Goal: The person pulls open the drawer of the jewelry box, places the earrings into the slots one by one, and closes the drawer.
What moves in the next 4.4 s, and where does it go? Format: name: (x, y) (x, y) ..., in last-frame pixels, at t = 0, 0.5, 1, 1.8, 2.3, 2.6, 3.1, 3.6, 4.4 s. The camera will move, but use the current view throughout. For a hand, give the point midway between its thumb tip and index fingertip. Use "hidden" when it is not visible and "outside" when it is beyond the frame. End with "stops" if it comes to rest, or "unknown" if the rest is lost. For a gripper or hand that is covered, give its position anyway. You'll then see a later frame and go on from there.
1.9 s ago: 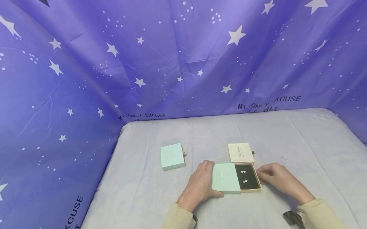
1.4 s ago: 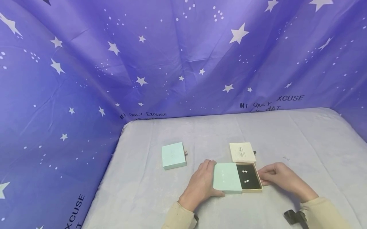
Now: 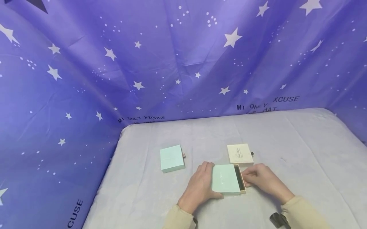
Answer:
mint green jewelry box: (226, 179) (226, 179) (225, 179) (225, 180) (224, 179) (224, 179) (215, 166) (211, 159) (210, 157)
left hand: (223, 182) (224, 182) (224, 182) (224, 182) (224, 182) (223, 181) (215, 169) (210, 161) (209, 159)
right hand: (246, 180) (242, 180) (240, 177) (236, 179) (236, 180) (236, 181) (229, 168) (223, 162) (222, 162)

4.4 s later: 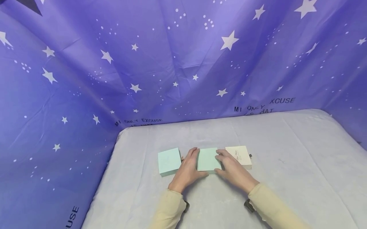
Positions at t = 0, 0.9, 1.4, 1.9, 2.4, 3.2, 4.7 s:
left hand: (208, 162) (205, 160) (189, 159) (177, 160) (173, 162) (173, 162) (177, 163)
right hand: (221, 164) (213, 160) (201, 161) (190, 161) (184, 162) (183, 163) (188, 165)

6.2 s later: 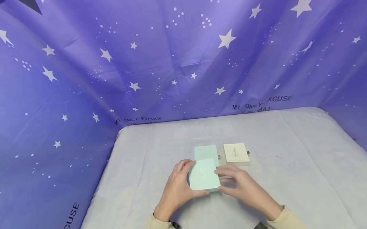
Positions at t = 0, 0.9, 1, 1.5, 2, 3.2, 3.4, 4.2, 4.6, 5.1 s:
mint green jewelry box: (204, 175) (214, 182) stops
left hand: (207, 177) (216, 185) stops
right hand: (221, 181) (230, 189) (230, 190) (230, 188) (230, 184) (231, 183) (233, 183) (249, 182) (250, 183) (252, 178)

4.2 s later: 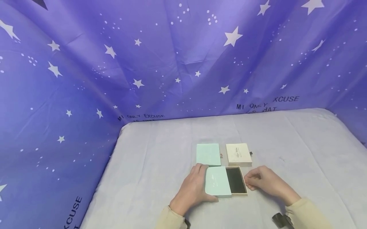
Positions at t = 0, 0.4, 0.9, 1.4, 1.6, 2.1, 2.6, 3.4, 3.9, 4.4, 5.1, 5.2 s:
small silver star earring: (280, 158) (280, 158) (280, 158) hidden hidden hidden hidden (277, 157) (274, 159) (260, 166) (239, 175) (236, 176)
right hand: (251, 183) (253, 184) (255, 179) (272, 164) (279, 161) (284, 161) (286, 160) (286, 158) (281, 162) (268, 168) (246, 177) (243, 179)

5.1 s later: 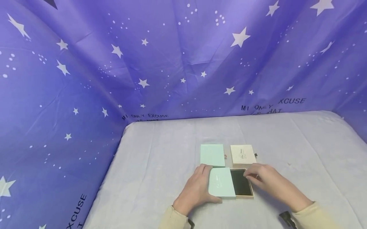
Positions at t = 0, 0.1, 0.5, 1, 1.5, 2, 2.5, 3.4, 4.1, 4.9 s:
right hand: (251, 179) (248, 180) (244, 183) (244, 185) (244, 183) (243, 181) (244, 179) (288, 168) (294, 170) (300, 169)

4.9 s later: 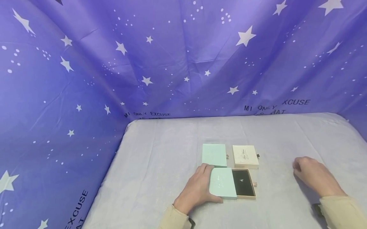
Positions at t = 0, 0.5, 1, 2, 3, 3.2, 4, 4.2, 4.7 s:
small silver star earring: hidden hidden hidden hidden (296, 171) (294, 168) (305, 159) (294, 160) (265, 166)
right hand: (303, 171) (305, 169) (302, 170) (302, 169) (304, 172) (303, 169) (313, 163) (303, 163) (274, 167)

